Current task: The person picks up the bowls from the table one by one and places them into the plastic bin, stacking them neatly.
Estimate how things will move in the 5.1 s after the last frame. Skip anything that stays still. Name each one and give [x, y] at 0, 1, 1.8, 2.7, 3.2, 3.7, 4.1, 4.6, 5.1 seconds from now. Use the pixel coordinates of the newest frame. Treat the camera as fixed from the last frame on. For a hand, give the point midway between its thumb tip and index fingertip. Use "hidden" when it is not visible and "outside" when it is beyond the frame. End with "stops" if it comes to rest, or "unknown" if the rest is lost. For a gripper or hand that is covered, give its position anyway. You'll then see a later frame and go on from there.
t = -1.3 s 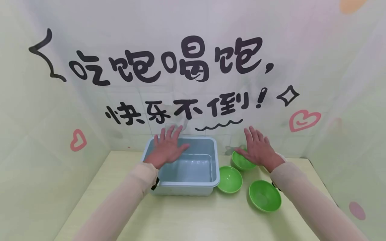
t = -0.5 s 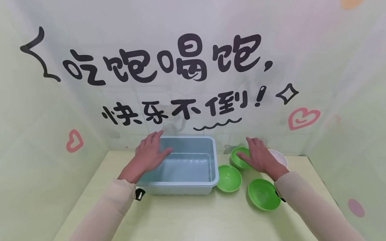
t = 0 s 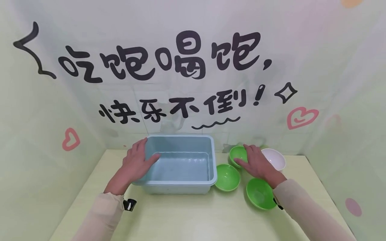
green plastic bowl: [227, 177] [227, 177] [224, 176] [223, 176] [224, 176] [226, 172] [228, 170] [231, 165] [233, 159]
left hand: [148, 145] [139, 158] [135, 158] [140, 159] [140, 162] stops
right hand: [235, 151] [226, 173] [221, 176] [220, 175] [220, 175] [223, 172] [224, 170] [229, 166] [230, 160]

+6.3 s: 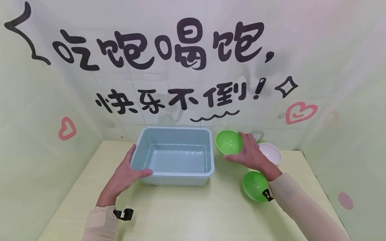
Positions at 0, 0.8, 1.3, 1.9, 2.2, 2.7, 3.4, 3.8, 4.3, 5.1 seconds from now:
green plastic bowl: [229, 143] [224, 138] [218, 136] [211, 136] [208, 136] [204, 137] [194, 141] [191, 142] [186, 145] [181, 149]
right hand: [227, 144] [221, 139] [215, 137] [208, 138] [205, 138] [200, 139] [192, 142] [187, 144] [184, 147] [179, 150]

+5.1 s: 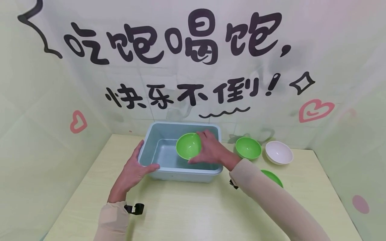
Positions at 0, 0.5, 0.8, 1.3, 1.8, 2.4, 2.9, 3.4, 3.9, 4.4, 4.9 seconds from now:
green plastic bowl: [189, 146] [185, 143] [182, 139] [177, 131] [173, 130] [169, 132] [167, 140] [171, 149] [174, 151] [177, 152] [178, 153]
right hand: [187, 147] [184, 144] [181, 140] [176, 133] [172, 131] [168, 133] [166, 141] [170, 150] [174, 152] [177, 153] [177, 154]

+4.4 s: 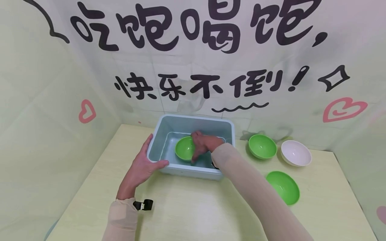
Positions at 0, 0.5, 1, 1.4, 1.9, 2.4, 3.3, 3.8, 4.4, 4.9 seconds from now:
right hand: [186, 149] [187, 149] [183, 141] [182, 135] [178, 120] [189, 115] [203, 119] [214, 121] [228, 125] [238, 132]

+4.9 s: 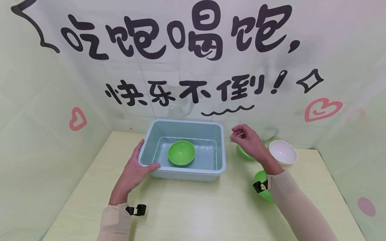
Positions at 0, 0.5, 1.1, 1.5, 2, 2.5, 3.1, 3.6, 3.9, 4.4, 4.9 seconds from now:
right hand: [226, 134] [234, 142] [245, 151] [250, 157] [257, 164] [261, 172] [263, 177] [262, 182] [262, 183] [263, 182] [264, 180]

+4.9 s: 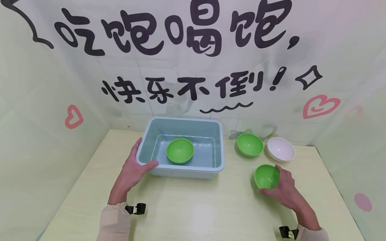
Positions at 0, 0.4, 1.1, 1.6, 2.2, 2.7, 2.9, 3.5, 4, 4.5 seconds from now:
green plastic bowl: [268, 178] [267, 175] [269, 165] [268, 157] [260, 150] [254, 145] [250, 142] [237, 140] [229, 138] [223, 134]
right hand: [263, 177] [261, 174] [264, 164] [263, 157] [255, 149] [249, 143] [245, 141] [233, 140] [224, 136] [218, 134]

